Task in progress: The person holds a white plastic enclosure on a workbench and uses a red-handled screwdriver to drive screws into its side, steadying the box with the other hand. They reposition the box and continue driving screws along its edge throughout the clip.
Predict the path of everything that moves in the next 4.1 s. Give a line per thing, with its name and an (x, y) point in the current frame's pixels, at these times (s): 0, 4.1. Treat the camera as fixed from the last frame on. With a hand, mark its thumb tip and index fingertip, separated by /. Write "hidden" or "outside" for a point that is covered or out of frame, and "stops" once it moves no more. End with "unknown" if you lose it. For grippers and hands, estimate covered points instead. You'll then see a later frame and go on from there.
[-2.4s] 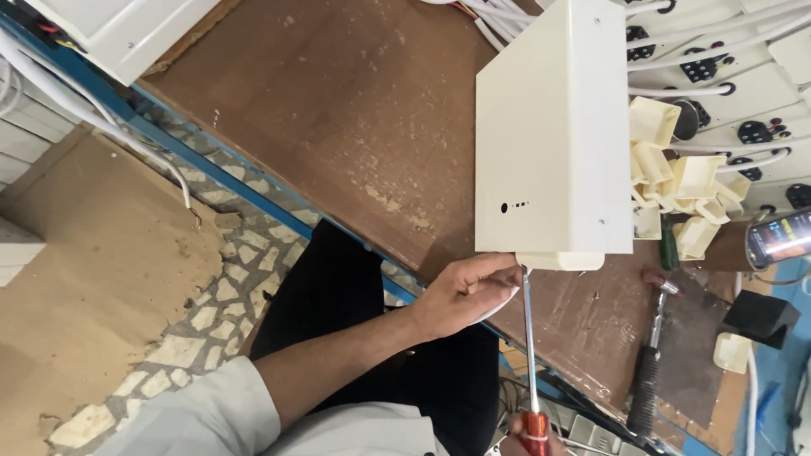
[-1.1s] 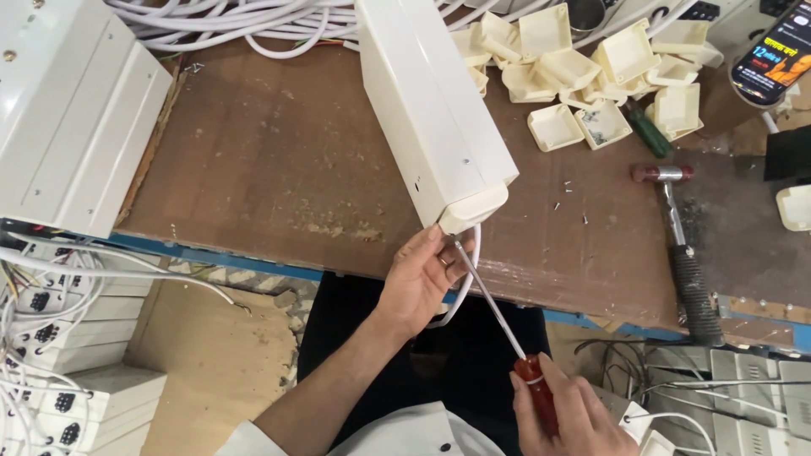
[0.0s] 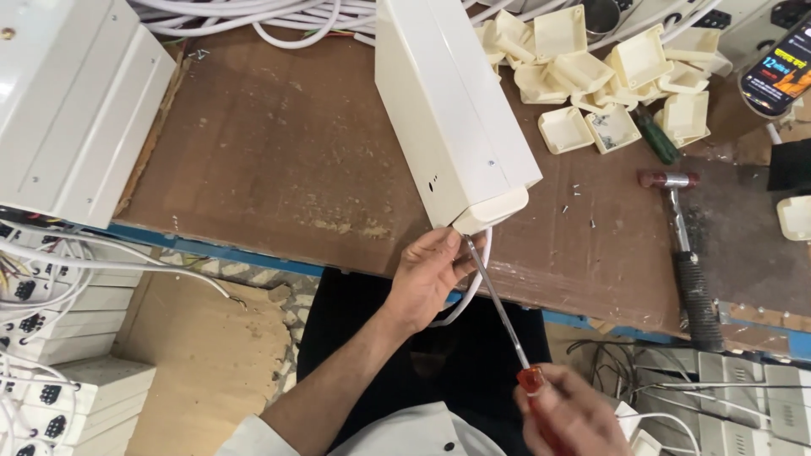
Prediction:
white enclosure with cream end cap and cable: (450, 108) (476, 139)
red-handled screwdriver: (517, 348) (609, 351)
left hand: (450, 238)/(468, 230) (475, 269)/(495, 264)
right hand: (551, 382)/(514, 384) (609, 379)/(605, 366)

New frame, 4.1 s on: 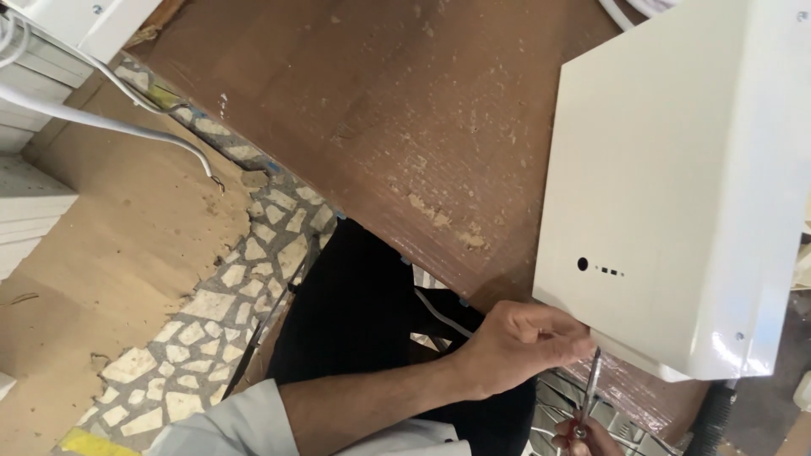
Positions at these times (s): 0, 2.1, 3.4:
white enclosure with cream end cap and cable: (672, 203) (681, 203) (704, 196)
red-handled screwdriver: (587, 408) (548, 450) outside
left hand: (584, 353)/(597, 349) (593, 362)/(614, 343) (601, 360)/(633, 324)
right hand: (577, 435)/(573, 415) outside outside

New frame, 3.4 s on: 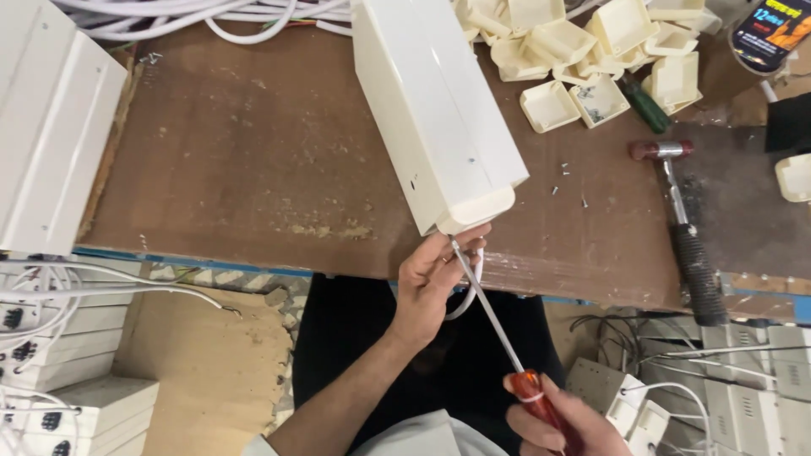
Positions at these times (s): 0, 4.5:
white enclosure with cream end cap and cable: (431, 111) (458, 117)
left hand: (459, 260)/(467, 221) (480, 270)/(482, 233)

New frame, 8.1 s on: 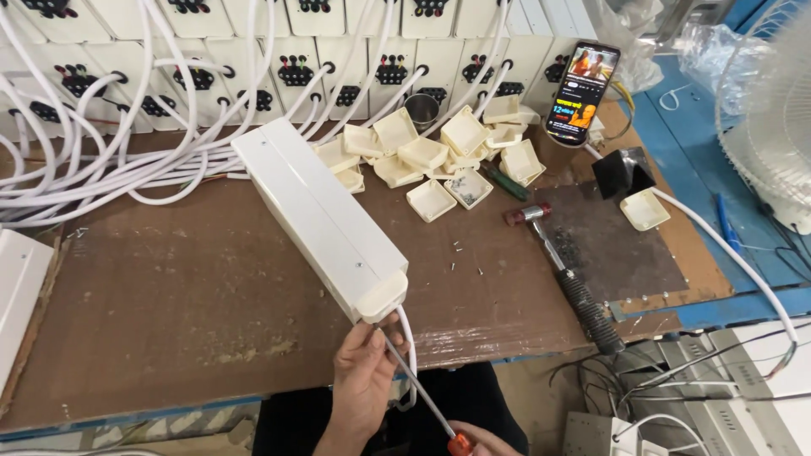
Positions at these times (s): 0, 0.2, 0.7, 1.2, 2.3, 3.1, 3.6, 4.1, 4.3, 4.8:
red-handled screwdriver: (433, 408) (435, 408) (440, 408) (454, 407) (470, 397) (466, 402) (471, 395) (455, 395) (453, 400) (461, 397)

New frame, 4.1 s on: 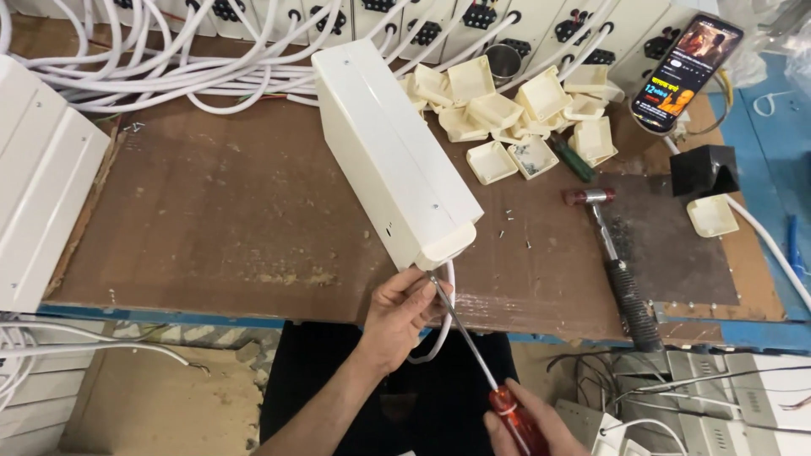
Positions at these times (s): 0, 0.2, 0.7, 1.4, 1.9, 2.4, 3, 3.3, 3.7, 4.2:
right hand: (497, 412)/(516, 383) (505, 407)/(498, 389) (509, 415)/(510, 389) (497, 411)/(504, 387) (505, 412)/(486, 397) (495, 411)/(504, 384) (495, 409)/(511, 383) (504, 409)/(487, 399) (495, 398)/(504, 381) (495, 403)/(511, 383)

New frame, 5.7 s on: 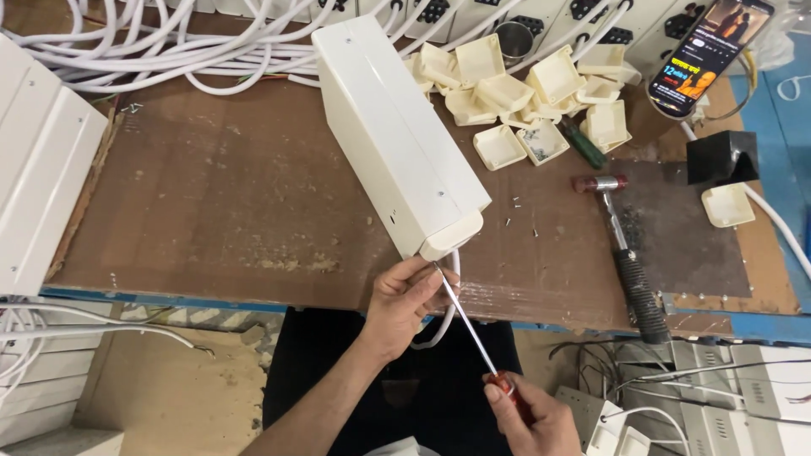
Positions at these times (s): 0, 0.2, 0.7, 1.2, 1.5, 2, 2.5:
red-handled screwdriver: (488, 360) (489, 365) (504, 362) (501, 354) (499, 343) (513, 336) (515, 335)
left hand: (433, 279)/(443, 256) (434, 283)/(441, 255) (409, 265)/(428, 256) (409, 263)/(423, 261) (410, 266)/(427, 260) (402, 271)/(419, 263) (403, 271)/(423, 259)
right hand: (495, 391)/(497, 379) (502, 394)/(486, 395) (514, 395)/(499, 395) (508, 387)/(501, 383) (507, 378)/(499, 371) (528, 375)/(518, 357) (527, 372)/(520, 358)

